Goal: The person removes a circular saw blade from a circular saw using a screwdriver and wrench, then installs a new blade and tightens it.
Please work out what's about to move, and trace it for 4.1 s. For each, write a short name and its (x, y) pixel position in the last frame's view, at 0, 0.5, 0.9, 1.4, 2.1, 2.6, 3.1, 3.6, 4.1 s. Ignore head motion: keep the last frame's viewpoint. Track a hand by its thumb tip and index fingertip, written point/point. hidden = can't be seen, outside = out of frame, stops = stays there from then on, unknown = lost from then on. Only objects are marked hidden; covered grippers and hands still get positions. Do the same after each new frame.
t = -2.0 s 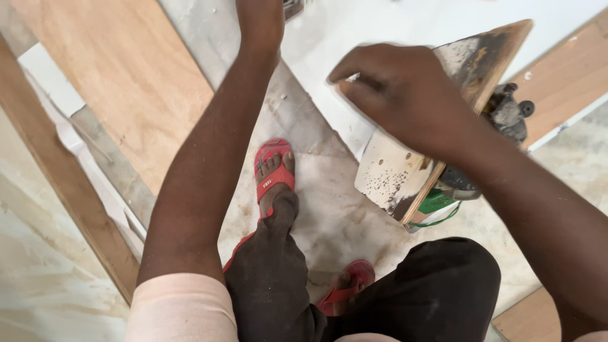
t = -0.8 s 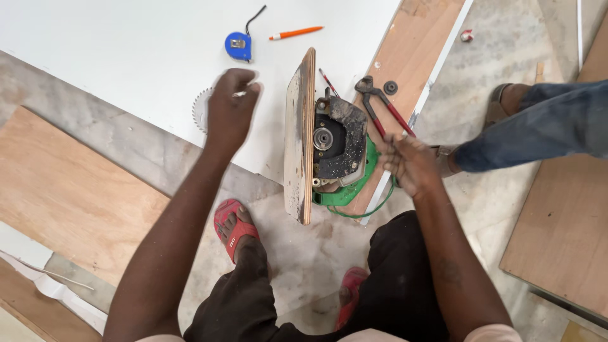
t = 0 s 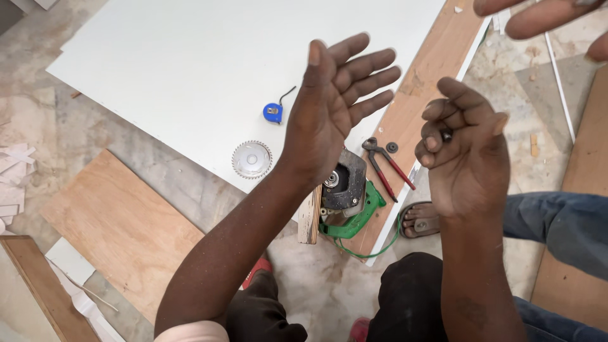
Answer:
shiny Bosch saw blade: hidden hidden (344, 79) (286, 168) (278, 181) (285, 186) (284, 187) (284, 217) (282, 195)
left hand: (316, 60)/(363, 42) outside (372, 143)/(332, 37) (312, 217)/(273, 137) (252, 195)/(248, 181) (263, 202)/(255, 222) (263, 201)/(257, 217) (259, 230)/(252, 228) (265, 215)/(255, 201)
right hand: (509, 119)/(445, 100) (446, 122)/(440, 127) (375, 151)/(359, 157) (324, 165)/(311, 175) (315, 171)/(305, 172) (328, 170)/(315, 161) (320, 175)/(314, 168) (323, 199)/(314, 204) (318, 193)/(320, 189)

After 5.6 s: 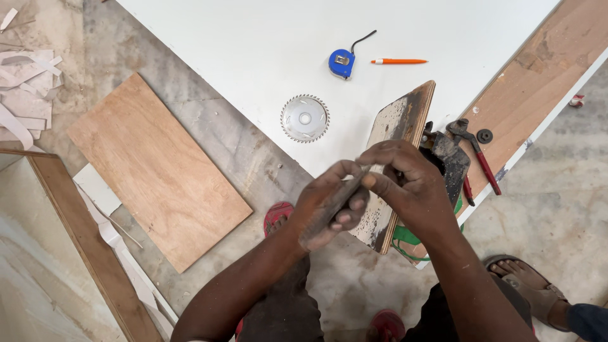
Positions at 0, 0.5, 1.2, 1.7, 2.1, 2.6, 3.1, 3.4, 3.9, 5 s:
shiny Bosch saw blade: (336, 204) (335, 162) (373, 164) (362, 159) (366, 163) (390, 175) (408, 185) (413, 185) (412, 185) (415, 180)
left hand: (344, 172)/(363, 175) (304, 156)/(317, 157) (353, 156)/(360, 150) (344, 147)/(349, 144) (349, 152)/(352, 150) (370, 161)/(373, 162) (380, 168)/(387, 163) (387, 174)/(392, 153) (386, 178)/(391, 147) (320, 154)/(323, 147)
right hand: (364, 179)/(369, 158) (395, 153)/(392, 152) (454, 195)/(461, 188) (427, 203)/(421, 193) (451, 186)/(459, 190) (456, 185)/(463, 189) (454, 187)/(461, 190) (452, 186)/(457, 191) (436, 196)/(442, 195) (349, 222)/(336, 223)

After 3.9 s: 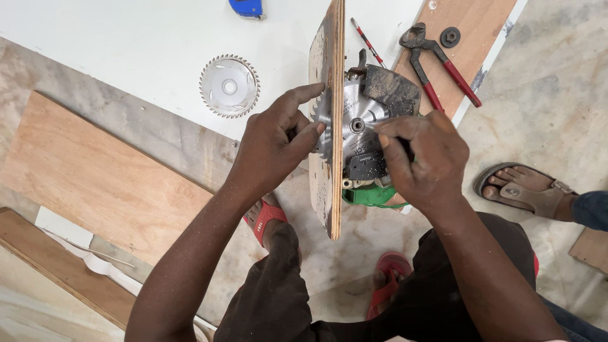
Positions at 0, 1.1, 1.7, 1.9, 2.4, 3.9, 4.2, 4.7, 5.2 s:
small dark arbor bolt: hidden hidden hidden hidden hidden hidden (423, 123) (360, 174) (352, 179)
black flange washer: (450, 37) (450, 37) (450, 37) (454, 25) (435, 32) (354, 121) (353, 116) stops
left hand: (321, 128)/(317, 87) (219, 136)/(224, 123) (314, 179)/(313, 167) (315, 175)/(313, 165) (307, 154)/(300, 131) (324, 151)/(307, 115) (314, 157)/(293, 121) (353, 182)/(349, 168) (342, 178)/(344, 169)
right hand: (384, 130)/(388, 129) (282, 204)/(275, 205) (470, 22)/(481, 15) (451, 34)/(469, 20) (445, 48)/(459, 30) (364, 134)/(359, 107) (419, 107)/(396, 90) (405, 142)/(349, 132) (354, 190)/(358, 169)

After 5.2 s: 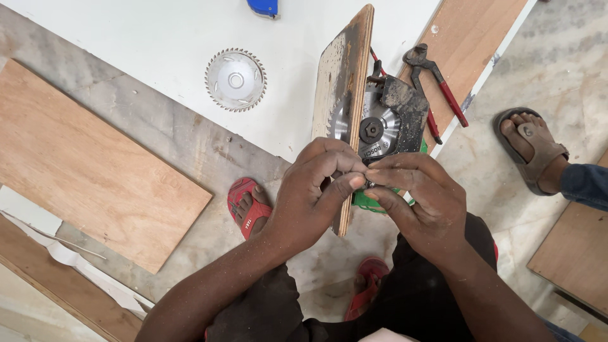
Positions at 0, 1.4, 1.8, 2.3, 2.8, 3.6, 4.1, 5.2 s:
small dark arbor bolt: (368, 181) (378, 118) (377, 119) (374, 120) stops
left hand: (359, 179)/(360, 171) (369, 163)/(340, 91) (370, 162)/(343, 94) (370, 163)/(344, 93) (370, 161)/(341, 92) stops
right hand: (367, 192)/(376, 172) (386, 128)/(382, 106) (380, 125)/(388, 115) (379, 124)/(381, 114) (377, 126)/(389, 114) (382, 130)/(375, 110) (383, 129)/(383, 108) (388, 124)/(377, 110)

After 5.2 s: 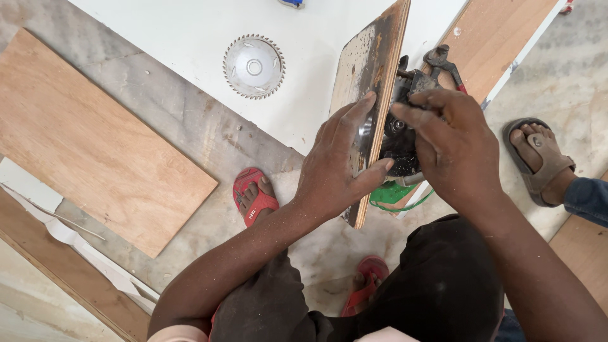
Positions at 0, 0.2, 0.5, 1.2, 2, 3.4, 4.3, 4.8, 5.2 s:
green circular saw with plywood base: (392, 130) (393, 130) (392, 130) (392, 131) (392, 131) (388, 136) (393, 138) (399, 140) (413, 143)
green-handled screwdriver: hidden hidden hidden hidden (408, 58) (408, 58) (408, 58) (444, 110) outside
left hand: (389, 166)/(367, 95) (389, 168)/(367, 95) (388, 167)/(367, 95) (388, 168)/(366, 97) (384, 169)/(364, 100) (378, 176)/(339, 102) (378, 177)/(342, 95) (380, 180)/(352, 99) (394, 174)/(370, 78)
right hand: (414, 129)/(406, 115) (400, 127)/(409, 115) (405, 125)/(413, 116) (412, 130)/(404, 117) (409, 134)/(404, 121) (392, 135)/(404, 134) (421, 82)/(434, 66) (438, 138)/(447, 132) outside

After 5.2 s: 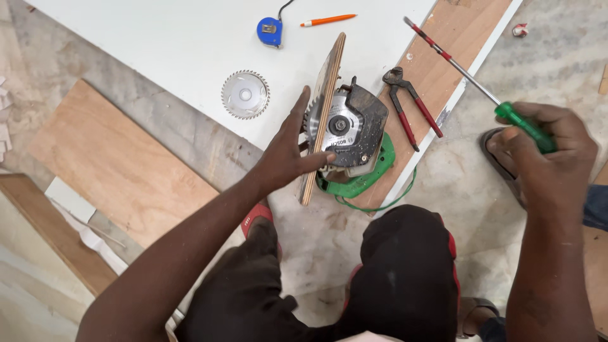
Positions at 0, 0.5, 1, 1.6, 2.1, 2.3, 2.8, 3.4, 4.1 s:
green circular saw with plywood base: (345, 133) (353, 137) (331, 130) (329, 127) (328, 128) stops
green-handled screwdriver: (485, 91) (533, 147) (84, 69) (186, 26) outside outside outside outside outside
left hand: (333, 159)/(304, 86) (338, 161)/(312, 91) (329, 158)/(311, 90) (321, 156)/(305, 85) (318, 157)/(304, 85) (316, 157)/(304, 85) (313, 159)/(302, 87) stops
right hand: (505, 128)/(517, 118) (570, 122)/(566, 122) (357, 45)/(397, 45) (318, 18)/(348, 12) outside outside outside outside outside

